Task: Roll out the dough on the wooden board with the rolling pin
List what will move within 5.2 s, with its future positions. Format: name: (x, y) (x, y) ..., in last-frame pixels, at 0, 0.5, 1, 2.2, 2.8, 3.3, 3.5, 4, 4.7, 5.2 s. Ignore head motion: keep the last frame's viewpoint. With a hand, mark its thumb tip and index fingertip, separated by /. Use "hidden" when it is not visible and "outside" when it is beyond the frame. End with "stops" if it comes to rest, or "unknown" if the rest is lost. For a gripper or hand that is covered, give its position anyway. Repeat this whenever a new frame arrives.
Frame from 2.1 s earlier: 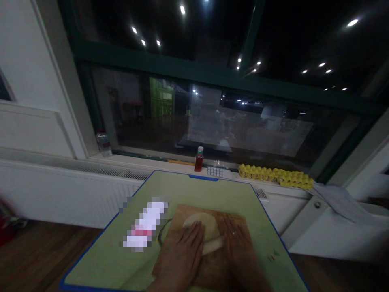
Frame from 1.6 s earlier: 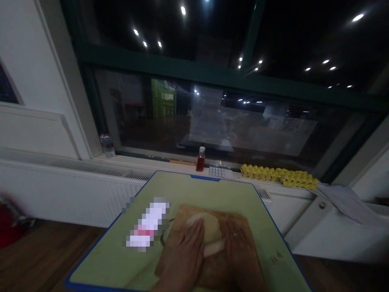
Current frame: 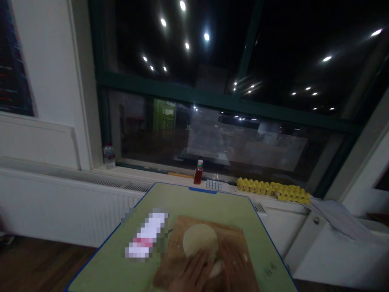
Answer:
wooden rolling pin: (213, 270) (215, 251) (228, 222) (226, 228) stops
left hand: (203, 277)/(215, 258) (179, 270)/(182, 244) (204, 264)/(204, 237) (211, 260)/(211, 236) (210, 263)/(203, 232) (205, 262)/(205, 239) (204, 263)/(206, 242) (198, 266)/(210, 243) (199, 262)/(209, 246) (203, 263)/(207, 244)
right hand: (227, 264)/(219, 246) (239, 263)/(237, 253) (231, 248)/(229, 234) (228, 248)/(227, 238) stops

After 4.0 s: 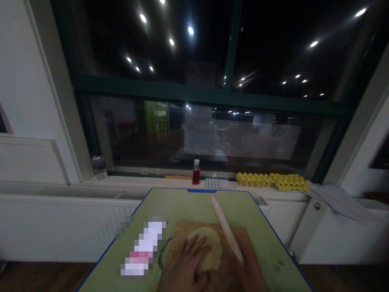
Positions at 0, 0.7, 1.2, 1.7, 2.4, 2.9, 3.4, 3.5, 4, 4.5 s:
left hand: (201, 275)/(212, 249) (202, 271)/(211, 252) (206, 271)/(209, 249) (211, 274)/(208, 240) (206, 273)/(207, 241) (208, 278)/(208, 243) (191, 275)/(204, 253) (193, 274)/(204, 255) (197, 283)/(204, 251) (199, 280)/(209, 257)

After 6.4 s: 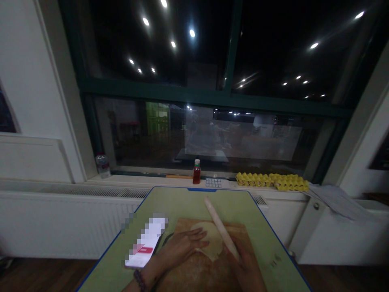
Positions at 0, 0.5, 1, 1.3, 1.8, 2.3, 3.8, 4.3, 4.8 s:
flat round of pale dough: (208, 238) (210, 238) (209, 236) (210, 236) (208, 235) (208, 234) (206, 236) (206, 230) (209, 233)
left hand: (198, 250)/(210, 244) (205, 259)/(213, 243) (210, 256)/(217, 247) (210, 256)/(217, 245) (211, 251)/(217, 245) (212, 254)/(218, 245) (208, 257)/(214, 252) (205, 240)/(207, 241) (199, 243)/(208, 231)

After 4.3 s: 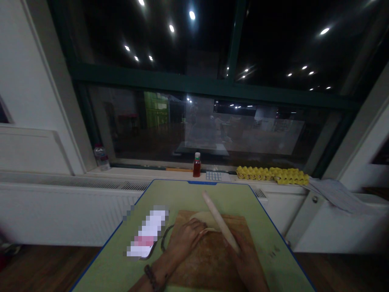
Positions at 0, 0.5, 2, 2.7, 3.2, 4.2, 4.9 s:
wooden rolling pin: (221, 223) (221, 222) (221, 223) (209, 228) (208, 227) (207, 226) (206, 222)
flat round of pale dough: (205, 221) (208, 225) (211, 236) (206, 243) stops
left hand: (205, 232)/(207, 232) (199, 234)/(208, 223) (208, 263)/(211, 239) (205, 215)/(209, 207) (207, 208)/(205, 197) (206, 206)/(205, 193) (203, 211)/(203, 200)
right hand: (227, 242)/(225, 231) (227, 242)/(225, 230) (229, 243)/(225, 230) (222, 234)/(214, 223) (216, 215)/(213, 207) (212, 210)/(212, 199) (208, 213)/(207, 205)

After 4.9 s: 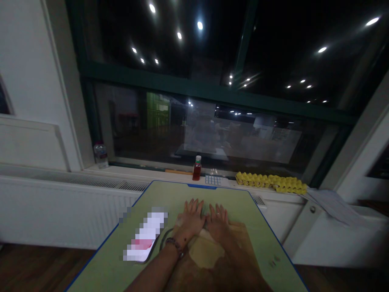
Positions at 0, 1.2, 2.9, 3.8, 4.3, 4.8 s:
left hand: (203, 215)/(203, 203) (201, 214)/(199, 202) (200, 222)/(201, 220) (200, 221)/(201, 226) stops

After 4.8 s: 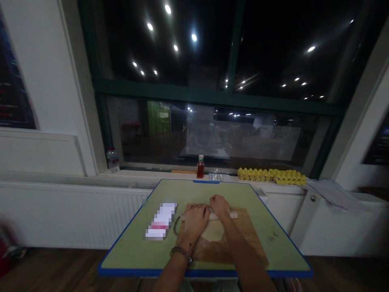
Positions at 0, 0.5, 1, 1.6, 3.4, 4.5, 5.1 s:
wooden rolling pin: (213, 217) (212, 216) (212, 216) (212, 216) (212, 217) (207, 211) (205, 210)
left hand: (206, 209)/(207, 213) (206, 209)/(207, 213) (206, 209)/(207, 213) (206, 208)/(207, 213) (208, 206)/(205, 202) (201, 206)/(198, 199) (199, 204)/(197, 198)

